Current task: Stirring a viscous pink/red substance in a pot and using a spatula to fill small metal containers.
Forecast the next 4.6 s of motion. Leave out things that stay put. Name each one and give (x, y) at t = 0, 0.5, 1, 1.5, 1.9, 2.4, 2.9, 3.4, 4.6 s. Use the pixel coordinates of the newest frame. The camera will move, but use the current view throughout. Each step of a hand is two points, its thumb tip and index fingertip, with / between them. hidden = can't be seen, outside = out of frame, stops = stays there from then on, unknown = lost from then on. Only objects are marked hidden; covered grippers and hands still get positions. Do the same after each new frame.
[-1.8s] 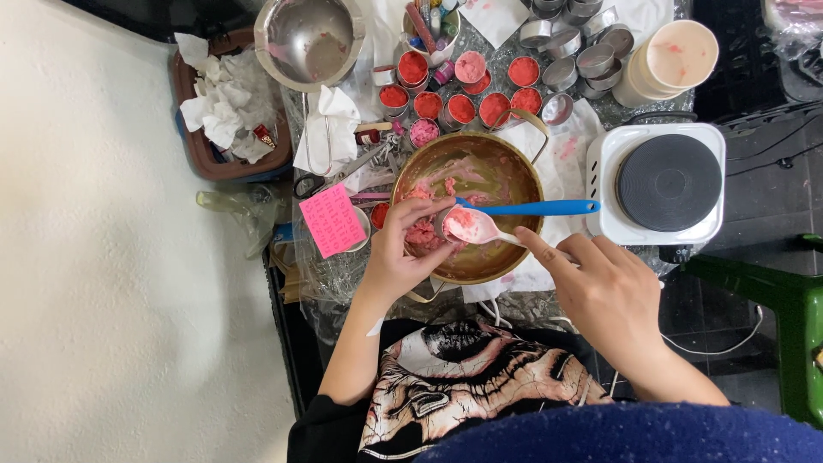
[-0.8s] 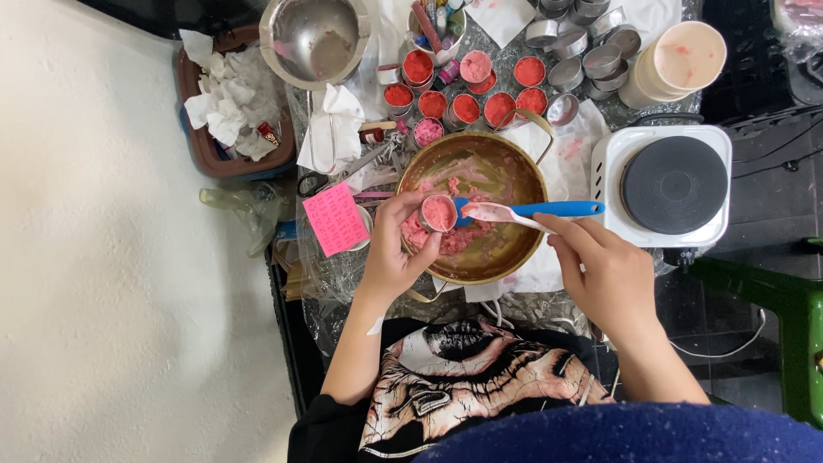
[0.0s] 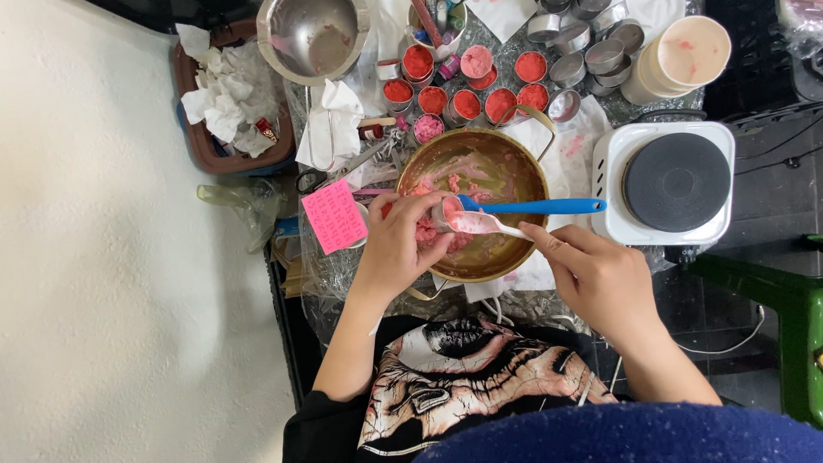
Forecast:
white plastic spoon: (500, 228) (525, 212) (502, 227) (505, 228) (497, 232) (500, 239) (534, 203) (522, 217) (517, 210)
small round metal tin: (445, 213) (444, 213) (443, 215) (450, 221) (450, 217) (448, 215) (427, 212) (438, 120) (474, 57)
left hand: (451, 238)/(438, 198) (451, 233)/(431, 193) (446, 237)/(430, 193) (456, 240)/(451, 199) (452, 236)/(445, 194) (450, 234)/(435, 192) (439, 228)/(411, 180) (447, 139)/(441, 91) (484, 216)/(476, 171)
right hand: (549, 252)/(523, 225) (555, 241)/(542, 216) (543, 247)/(529, 223) (549, 251)/(525, 224) (543, 262)/(517, 229) (542, 260)/(523, 234) (563, 229)/(561, 214) (548, 240)/(546, 224) (541, 233)/(540, 216)

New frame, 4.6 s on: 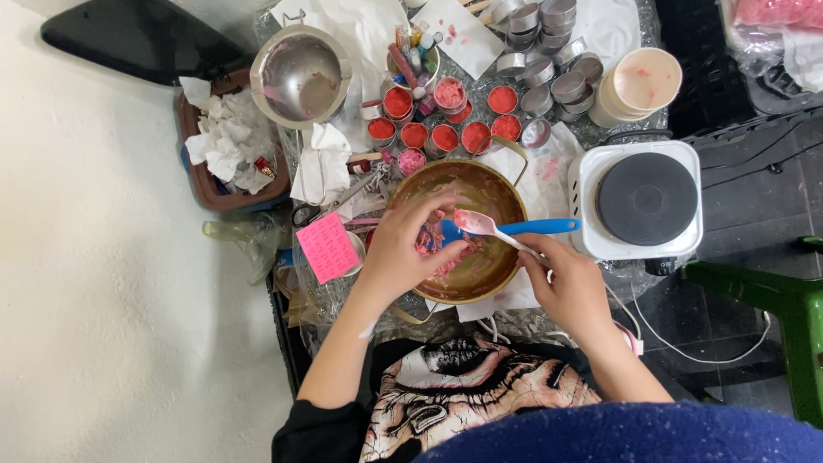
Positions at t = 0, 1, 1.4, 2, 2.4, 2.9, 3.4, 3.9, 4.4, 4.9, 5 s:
white plastic spoon: (499, 234) (510, 235) (505, 207) (494, 201) stops
blue silicone spatula: (514, 228) (514, 228) (514, 228) (514, 228) (492, 238) (549, 253) (488, 256) (521, 243) (541, 245) stops
small round metal tin: (511, 64) (470, 116) (454, 136) (390, 242) (385, 228) (384, 226) (382, 227) (368, 244) (437, 240) stops
left hand: (464, 243)/(453, 201) (504, 73)/(508, 63) (461, 150)/(452, 126) (400, 247)/(383, 244) (388, 237)/(376, 225) (388, 234)/(376, 225) (386, 236)/(382, 226) (383, 244)/(363, 226) (448, 259)/(422, 226) (448, 262)/(435, 235) (444, 260)/(431, 235)
right hand: (521, 256)/(520, 239) (554, 263)/(544, 225) (547, 223)/(535, 166) (541, 226)/(575, 192) (530, 235)/(562, 196) (604, 251)/(607, 245) (534, 252)/(534, 248) (594, 243)/(584, 239) (625, 249)/(613, 248) (621, 242)/(606, 240) (624, 241)/(610, 240)

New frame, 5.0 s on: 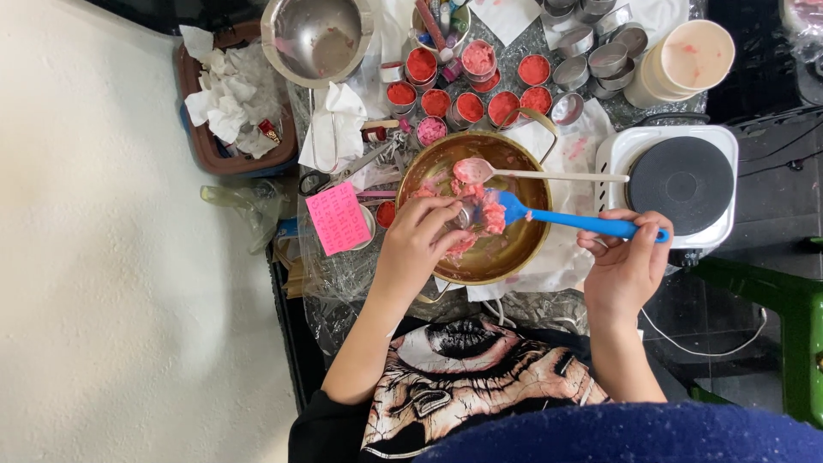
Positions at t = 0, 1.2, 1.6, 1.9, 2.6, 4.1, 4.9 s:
blue silicone spatula: (568, 220) (535, 259) (547, 248) (529, 263) (565, 245) (498, 233) (515, 224)
small round metal tin: (460, 216) (458, 203) (441, 201) (441, 203) (448, 209) (392, 198) (387, 200)
left hand: (465, 234)/(454, 207) (463, 226)/(432, 184) (437, 219)/(415, 179) (432, 217)/(419, 182) (439, 228)/(421, 186) (389, 214)/(366, 193) (382, 214)/(361, 186)
right hand: (655, 227)/(639, 224) (611, 332)/(598, 312) (637, 334)/(624, 308) (613, 350)/(587, 323) (704, 296)/(652, 279) (558, 249)/(542, 244) (600, 228)/(581, 229)

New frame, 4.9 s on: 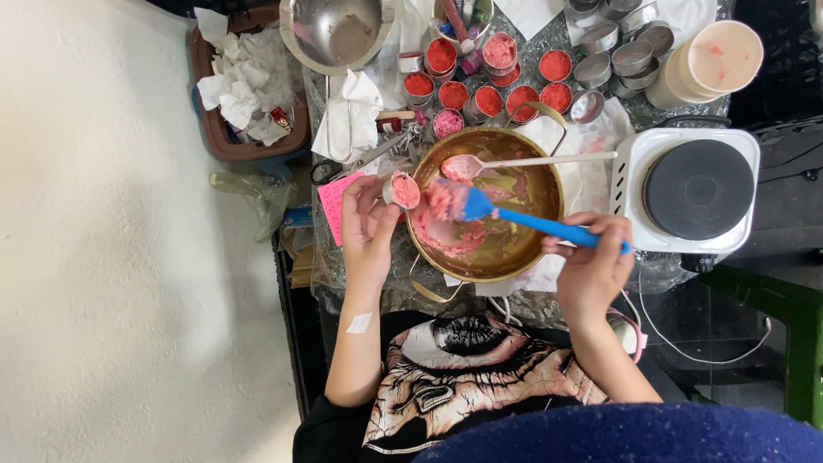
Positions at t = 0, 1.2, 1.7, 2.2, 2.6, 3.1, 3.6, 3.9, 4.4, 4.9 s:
white plastic spoon: (517, 162) (517, 162) (517, 162) (517, 162) (517, 162) (517, 162) (545, 181) (585, 218) (572, 222) (565, 224)
blue silicone spatula: (530, 221) (586, 263) (550, 256) (561, 266) (521, 240) (527, 252) stops
small round metal tin: (401, 192) (461, 192) (454, 198) (451, 198) (441, 195) (436, 201) (445, 201) (451, 200) (461, 211) (459, 218)
left hand: (396, 206)/(375, 177) (459, 213)/(426, 172) (449, 215)/(427, 175) (449, 218)/(423, 171) (427, 207)/(412, 168) (416, 205)/(413, 173) (429, 210)/(419, 173) (446, 221)/(422, 175) (457, 230)/(438, 187) (450, 234)/(444, 204)
right hand: (619, 229)/(599, 230) (690, 326)/(663, 297) (646, 350)/(616, 313) (672, 342)/(635, 313) (560, 265)/(554, 255) (566, 197)/(590, 175) (589, 195)/(586, 192) (672, 219)/(670, 225) (647, 218)/(654, 218) (636, 227)/(644, 224)

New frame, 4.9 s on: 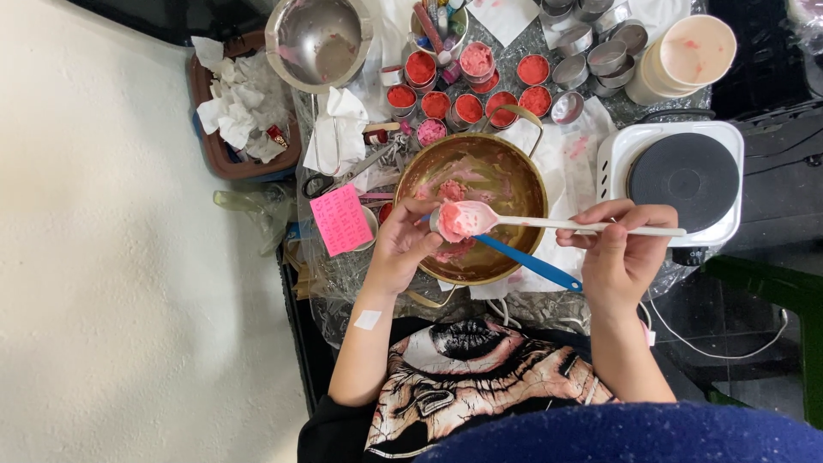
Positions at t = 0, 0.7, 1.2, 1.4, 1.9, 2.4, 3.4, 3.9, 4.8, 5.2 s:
white plastic spoon: (550, 224) (584, 203) (597, 219) (578, 220) (562, 220) (577, 216) (545, 238) (592, 219) (551, 249) (550, 239)
left hand: (438, 239)/(432, 210) (425, 218)/(439, 210) (436, 235)/(430, 194) (441, 241)/(430, 195) (448, 241)/(433, 196) (445, 235)/(424, 190) (452, 248)/(426, 202) (425, 237)/(434, 206) (427, 227)/(443, 203) (436, 230)/(447, 205)
right hand: (618, 223)/(627, 220) (660, 218)/(663, 215) (668, 237)/(658, 225) (656, 229)/(640, 226) (641, 228)/(626, 224) (656, 248)/(635, 233) (626, 252)/(605, 238) (667, 263)/(639, 247) (638, 269)/(612, 258) (640, 239)/(612, 245)

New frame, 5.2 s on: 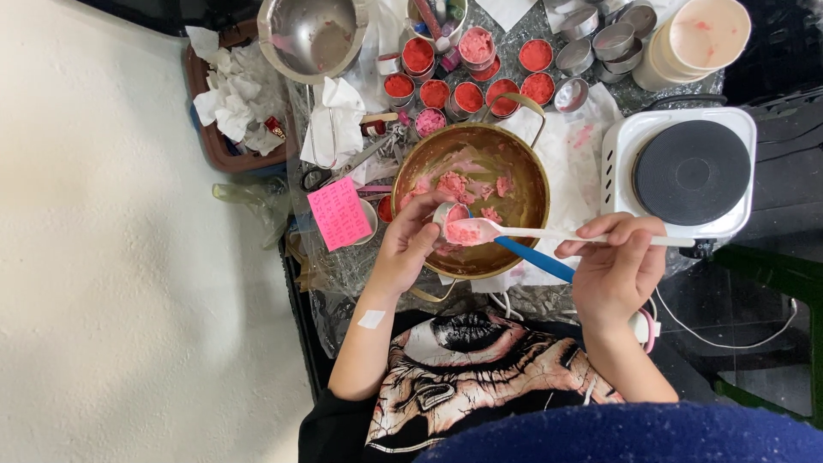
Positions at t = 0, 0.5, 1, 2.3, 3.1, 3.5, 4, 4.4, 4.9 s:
white plastic spoon: (553, 234) (555, 228) (555, 225) (520, 198) (469, 200) (525, 204) (569, 220) (533, 242) (508, 255)
small round metal tin: (451, 223) (447, 220) (450, 221) (395, 201) (381, 201) (399, 200) (432, 208) (448, 210) (441, 207)
left hand: (436, 226)/(447, 200) (444, 237)/(443, 200) (454, 240)/(437, 218) (387, 218)/(373, 185) (376, 217)/(361, 188) (396, 218)/(380, 185) (441, 232)/(408, 182) (457, 233)/(423, 176) (453, 233)/(420, 179)
right hand: (646, 234)/(616, 241) (647, 219)/(617, 228) (642, 214)/(614, 228) (562, 196)/(548, 198) (507, 192)/(493, 196) (600, 214)/(581, 213) (655, 251)/(630, 246) (610, 301)/(587, 286) (576, 309)/(560, 302)

